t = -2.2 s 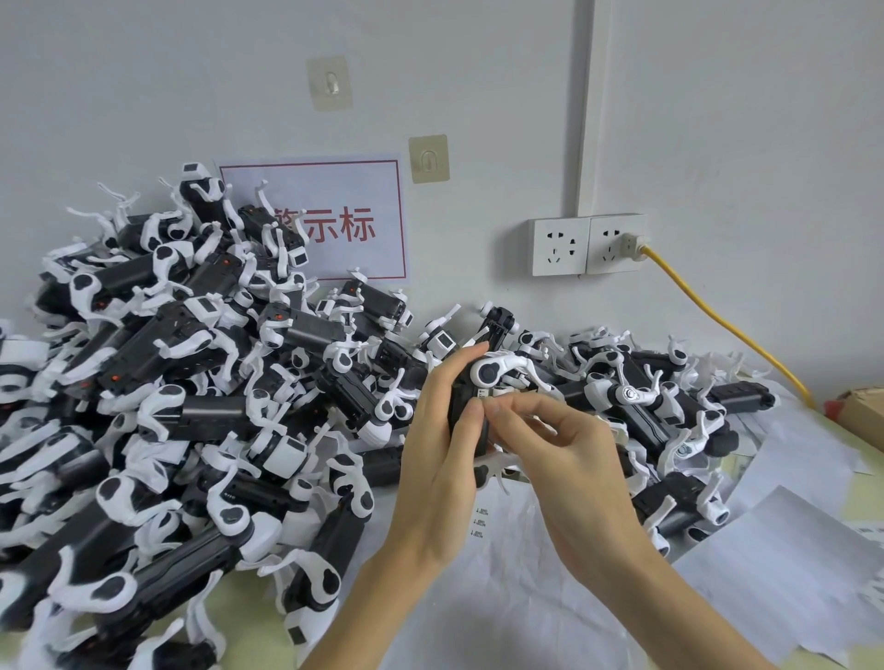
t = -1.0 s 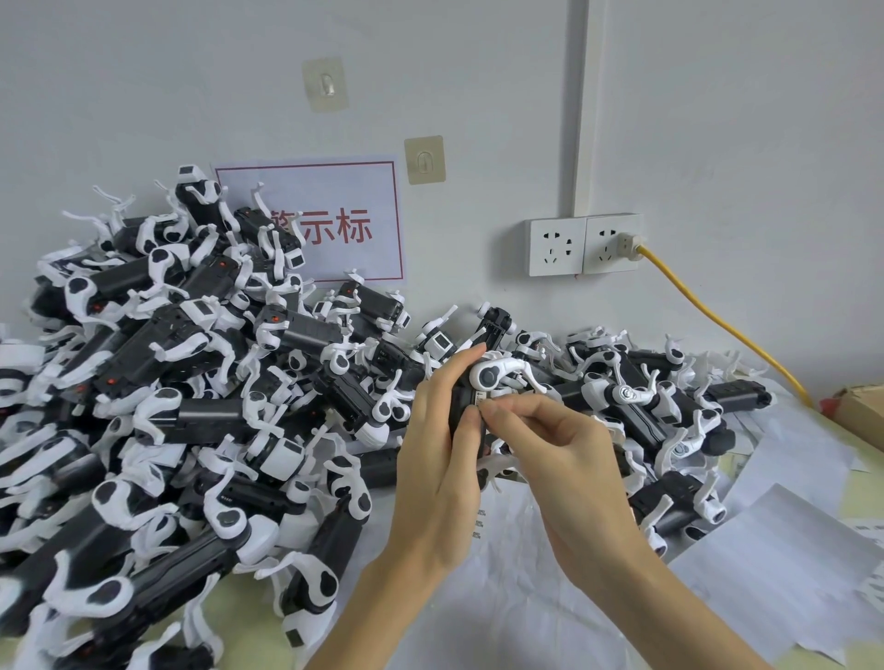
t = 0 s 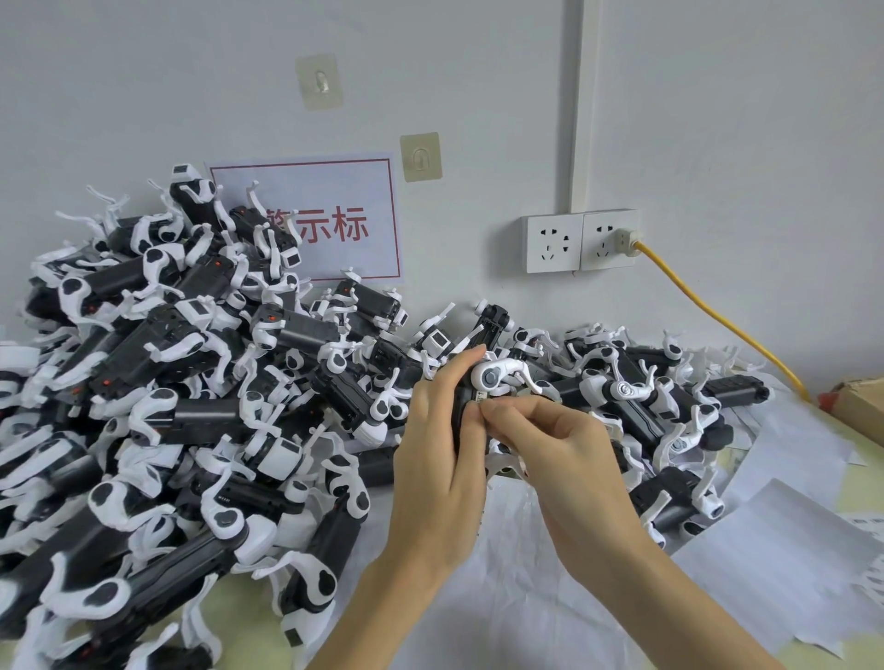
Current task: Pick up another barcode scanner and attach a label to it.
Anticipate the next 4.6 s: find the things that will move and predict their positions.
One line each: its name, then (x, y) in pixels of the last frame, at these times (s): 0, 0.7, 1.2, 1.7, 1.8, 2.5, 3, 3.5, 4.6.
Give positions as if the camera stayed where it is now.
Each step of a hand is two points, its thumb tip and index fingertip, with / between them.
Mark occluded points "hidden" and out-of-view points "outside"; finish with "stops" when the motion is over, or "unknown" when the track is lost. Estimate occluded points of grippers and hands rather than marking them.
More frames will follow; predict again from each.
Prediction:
black and white plastic scanner device: (472, 414) (472, 416) (470, 418) (456, 424) (449, 423) (458, 368) (482, 400) (460, 403) (479, 393)
left hand: (467, 403)/(481, 347) (461, 409)/(482, 348) (453, 411)/(489, 356) (425, 392)/(447, 353) (405, 378)/(427, 382) (433, 383)/(425, 346) (447, 434)/(442, 363) (487, 392)/(456, 366) (430, 374)/(439, 359)
right hand: (486, 410)/(477, 423) (484, 401)/(480, 418) (482, 406)/(479, 424) (472, 423)/(463, 429) (476, 420)/(469, 426) (550, 407)/(528, 362) (501, 445)/(509, 369) (505, 421)/(470, 424) (506, 401)/(512, 353)

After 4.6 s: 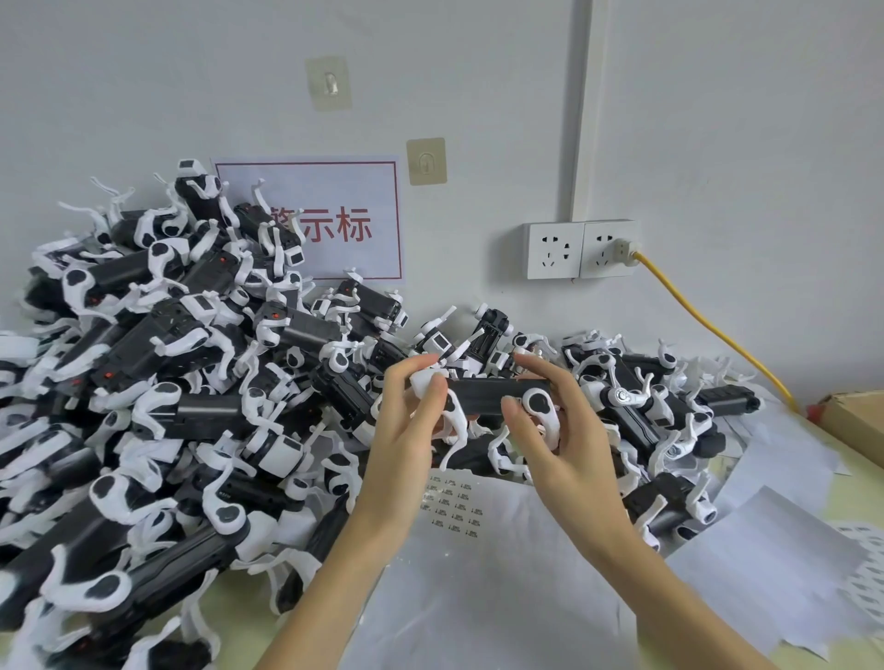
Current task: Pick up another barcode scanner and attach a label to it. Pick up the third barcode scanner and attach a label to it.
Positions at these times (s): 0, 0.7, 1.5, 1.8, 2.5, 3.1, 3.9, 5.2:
black and white plastic scanner device: (483, 395) (491, 400) (482, 406) (592, 297) hidden hidden hidden hidden
black and white plastic scanner device: (472, 455) (472, 455) (472, 455) (472, 455) (472, 455) (472, 455) (480, 402) (495, 405)
left hand: (436, 375)/(445, 360) (481, 396)/(466, 375) (457, 435)/(460, 368) (437, 389)/(421, 350) (453, 456)/(434, 402) (472, 460)/(437, 391) (456, 417)/(461, 377) (452, 382)/(453, 391)
right hand: (510, 404)/(517, 357) (517, 398)/(534, 340) (508, 442)/(510, 362) (604, 339)/(598, 328) (539, 408)/(526, 415) (529, 418)/(522, 429) (499, 453)/(510, 352) (514, 392)/(507, 385)

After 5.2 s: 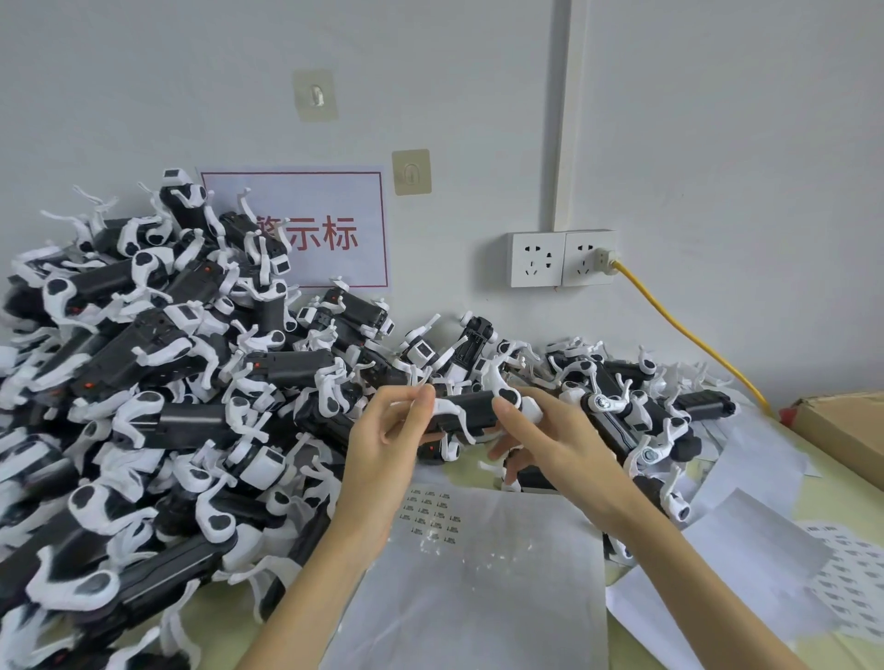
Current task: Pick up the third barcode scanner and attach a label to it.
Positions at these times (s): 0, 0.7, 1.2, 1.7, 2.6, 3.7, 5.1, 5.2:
black and white plastic scanner device: (539, 478) (539, 478) (538, 474) (475, 410) (514, 399) (402, 452) (464, 400) (464, 401)
left hand: (432, 390)/(435, 398) (444, 406)/(462, 424) (475, 460)/(489, 460) (421, 413)/(428, 417) (419, 404)/(405, 359) (354, 380)/(365, 356) (426, 397)/(438, 385) (434, 410)/(432, 368)

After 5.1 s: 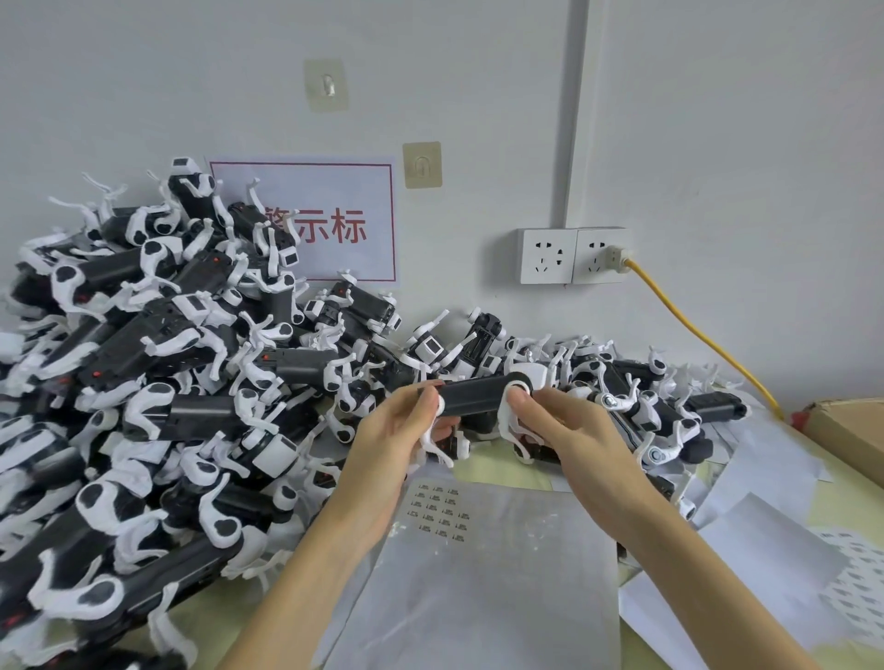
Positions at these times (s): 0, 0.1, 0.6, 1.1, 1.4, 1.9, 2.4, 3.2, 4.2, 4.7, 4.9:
black and white plastic scanner device: (479, 397) (479, 398) (455, 407) (481, 387) (466, 402) (463, 405) (462, 415) (480, 409) (475, 417) (488, 427) (460, 414)
left hand: (438, 392)/(448, 381) (444, 406)/(443, 364) (472, 410)/(442, 373) (445, 392)/(456, 366) (434, 382)/(446, 398) (453, 447)/(447, 372) (447, 423)/(428, 348) (492, 435)/(462, 373) (413, 360)/(463, 402) (465, 386)/(492, 381) (403, 359)/(432, 377)
right hand: (512, 390)/(502, 420) (498, 402)/(503, 399) (466, 454)/(479, 366) (527, 388)/(573, 323) (502, 418)/(529, 340) (495, 427)/(521, 339) (486, 455)/(494, 380) (526, 404)/(494, 389) (524, 390)/(493, 404) (520, 402)/(473, 426) (503, 403)/(494, 399)

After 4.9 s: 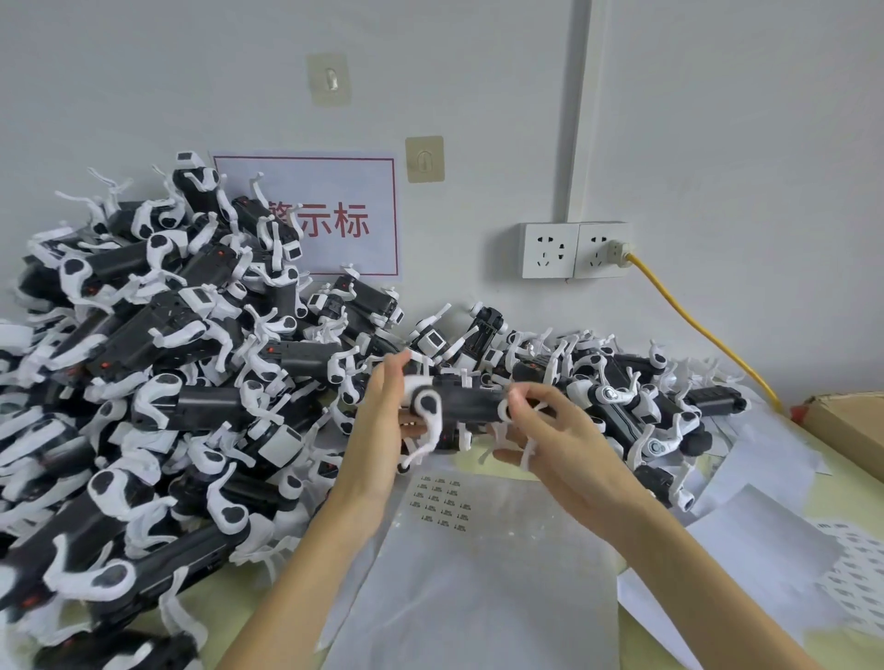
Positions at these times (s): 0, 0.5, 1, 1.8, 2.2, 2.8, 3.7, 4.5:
black and white plastic scanner device: (463, 405) (439, 416) (422, 404) (415, 393) (421, 400) (439, 406) (430, 400) (425, 398)
white label backing sheet: (482, 576) (482, 576) (482, 576) (474, 557) (475, 562) (488, 570) (480, 567) (476, 564)
left hand: (407, 351)/(436, 368) (409, 367)/(434, 397) (433, 410)/(416, 389) (448, 416)/(442, 414) (462, 432)/(446, 425) (450, 424)/(453, 445) (441, 416)/(447, 435) (434, 406)/(436, 420)
right hand: (505, 395)/(497, 391) (472, 425)/(487, 367) (487, 436)/(477, 424) (490, 432)/(481, 421) (481, 430)/(471, 406) (475, 437)/(470, 415) (478, 438)/(466, 423) (475, 435)/(473, 431)

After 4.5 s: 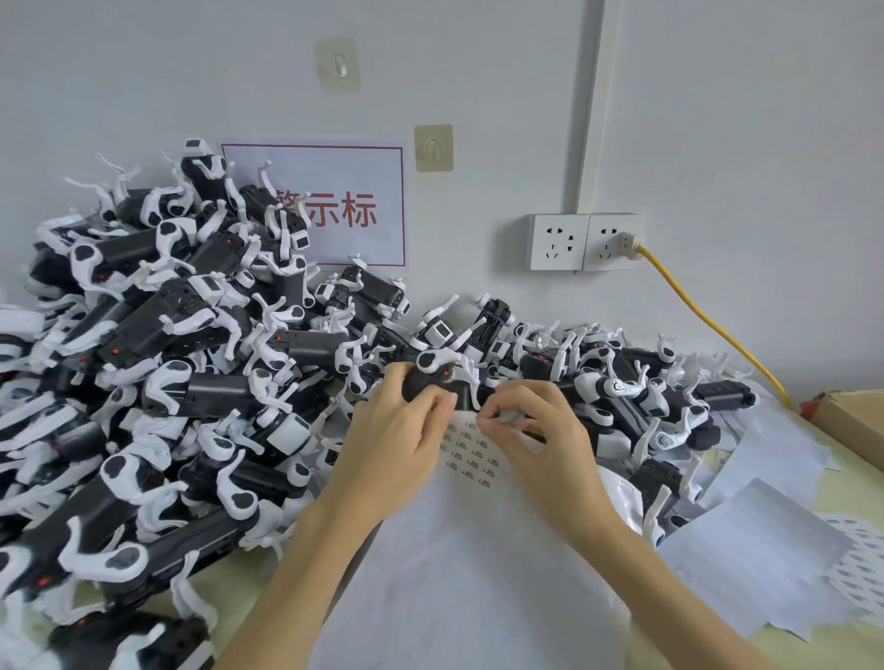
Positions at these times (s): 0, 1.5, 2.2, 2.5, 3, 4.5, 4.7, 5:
black and white plastic scanner device: (432, 388) (486, 412) stops
white label backing sheet: (483, 553) (498, 569) stops
small label sticker: (479, 416) (505, 383) (504, 381) (507, 385) (496, 388) stops
left hand: (442, 396)/(443, 411) (469, 408)/(486, 361) (477, 400)/(482, 339) (480, 401)/(484, 341) (489, 391)/(481, 335) (496, 394)/(485, 332) (488, 400)/(485, 334) (487, 403)/(484, 335)
right hand: (482, 425)/(481, 422) (513, 383)/(505, 377) (514, 385)/(511, 372) (514, 383)/(506, 388) (503, 386)/(499, 385) (523, 376)/(521, 372) (511, 382)/(507, 381) (507, 384)/(505, 386)

